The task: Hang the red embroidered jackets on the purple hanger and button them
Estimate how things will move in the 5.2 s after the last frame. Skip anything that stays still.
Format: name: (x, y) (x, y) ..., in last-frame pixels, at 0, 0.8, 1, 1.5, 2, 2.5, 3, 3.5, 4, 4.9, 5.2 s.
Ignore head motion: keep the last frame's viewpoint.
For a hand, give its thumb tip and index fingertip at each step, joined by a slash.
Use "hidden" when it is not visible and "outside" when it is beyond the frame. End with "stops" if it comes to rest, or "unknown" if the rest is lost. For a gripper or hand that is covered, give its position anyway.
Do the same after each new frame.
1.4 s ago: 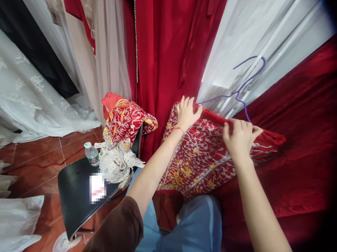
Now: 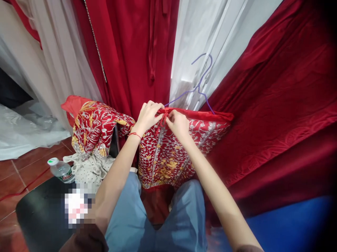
red embroidered garment with tie waistband: (173, 147) (175, 146) (173, 146) (174, 146) (175, 147) (175, 140) (175, 147) stops
left hand: (163, 114)/(164, 110) (164, 109)/(163, 111) (165, 111)/(163, 111) (165, 114)/(162, 115) (159, 117)/(162, 117) (158, 117)/(161, 117) (155, 116)/(152, 110) (153, 118)/(151, 118) (165, 111)/(165, 115) (165, 110)/(165, 110) (165, 111)/(164, 112)
right hand: (166, 116)/(168, 117) (198, 115)/(197, 124) (175, 115)/(173, 107) (165, 126)/(165, 120) (167, 128)/(165, 125) (166, 126)/(165, 123) (169, 132)/(166, 125) (177, 147)/(179, 152) (171, 125)/(172, 127) (167, 116)/(167, 116) (163, 117)/(165, 120)

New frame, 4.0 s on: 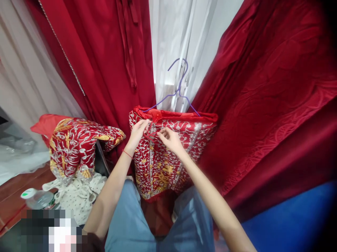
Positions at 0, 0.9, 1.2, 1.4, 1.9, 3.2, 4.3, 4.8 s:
left hand: (149, 120)/(150, 123) (149, 119)/(150, 118) (149, 119)/(149, 120) (149, 123)/(150, 122) (148, 121)/(149, 123) (141, 117)/(134, 110) (134, 109)/(133, 111) (135, 112)/(136, 111)
right hand: (157, 133)/(159, 135) (153, 124)/(152, 124) (148, 125)/(151, 128) (148, 125)/(151, 130) (148, 125)/(150, 129) (174, 151)/(172, 149) (212, 127)/(209, 127) (217, 127)/(214, 128)

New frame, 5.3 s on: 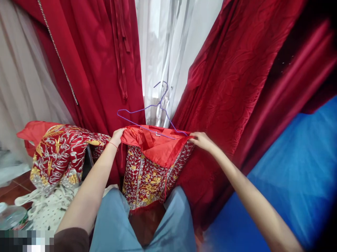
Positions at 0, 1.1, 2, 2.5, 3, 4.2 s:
red embroidered garment with tie waistband: (152, 165) (151, 164) (142, 163) (126, 164) (120, 144) (65, 159)
left hand: (129, 128)/(128, 128) (125, 141)/(127, 128) (140, 127)/(143, 127) (117, 117)/(114, 112) (88, 87)/(69, 78) (40, 197)/(40, 198)
right hand: (191, 138)/(190, 141) (171, 126)/(185, 131) (145, 116)/(147, 114) (131, 138)/(134, 128) (129, 142)/(130, 138) (83, 147)/(74, 132)

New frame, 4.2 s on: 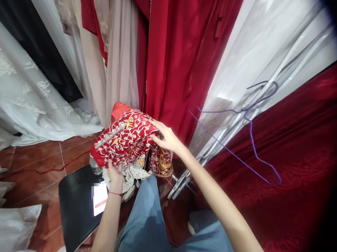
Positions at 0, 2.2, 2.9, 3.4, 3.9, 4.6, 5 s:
red embroidered garment with tie waistband: (134, 140) (137, 141) (140, 130) (200, 117) (199, 185) (208, 182) (197, 180)
left hand: (111, 159)/(111, 159) (143, 151)/(153, 157) (110, 137)/(115, 136) (209, 108)/(204, 104) unknown
right hand: (151, 136)/(147, 121) (172, 193)/(169, 191) (168, 136)/(163, 135) (209, 146)/(222, 129) (208, 167)/(209, 156) (262, 184)/(283, 164) (246, 186)/(245, 187)

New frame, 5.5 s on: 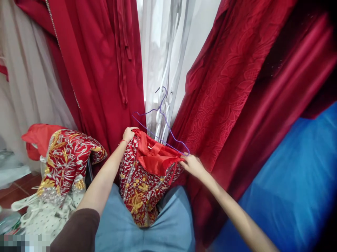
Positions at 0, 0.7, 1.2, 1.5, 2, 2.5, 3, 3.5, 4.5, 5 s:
red embroidered garment with tie waistband: (146, 175) (154, 172) (153, 176) (150, 174) (148, 177) (148, 176) (147, 178) (145, 178) (149, 177) (150, 176)
left hand: (135, 132)/(138, 128) (133, 122)/(136, 122) (128, 125)/(131, 127) (127, 124)/(130, 127) (124, 124)/(127, 127) (125, 125)/(128, 127) (134, 137)/(128, 130) (131, 133)/(127, 127) (122, 123)/(122, 126) (122, 115)/(119, 115)
right hand: (181, 159)/(181, 163) (193, 154)/(192, 156) (183, 142)/(181, 143) (178, 138)/(179, 142) (177, 139)/(176, 141) (177, 139)/(177, 142) (179, 139)/(177, 141) (169, 137)/(172, 141) (180, 138)/(182, 140) (180, 139)/(183, 140)

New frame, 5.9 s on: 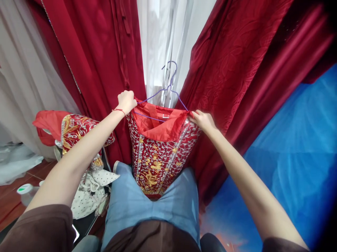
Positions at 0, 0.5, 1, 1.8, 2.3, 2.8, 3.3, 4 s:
left hand: (134, 101)/(133, 98) (144, 97)/(147, 97) (135, 105)/(135, 106) (153, 114)/(145, 110) (152, 109)/(145, 112) (156, 122)/(145, 112) (155, 118)/(146, 108) (156, 111)/(146, 113)
right hand: (188, 116)/(191, 116) (188, 105)/(189, 107) (178, 115)/(174, 109) (151, 109)/(154, 110) (166, 122)/(158, 116) (149, 144)/(148, 145) (154, 132)/(151, 135) (152, 138)/(152, 136)

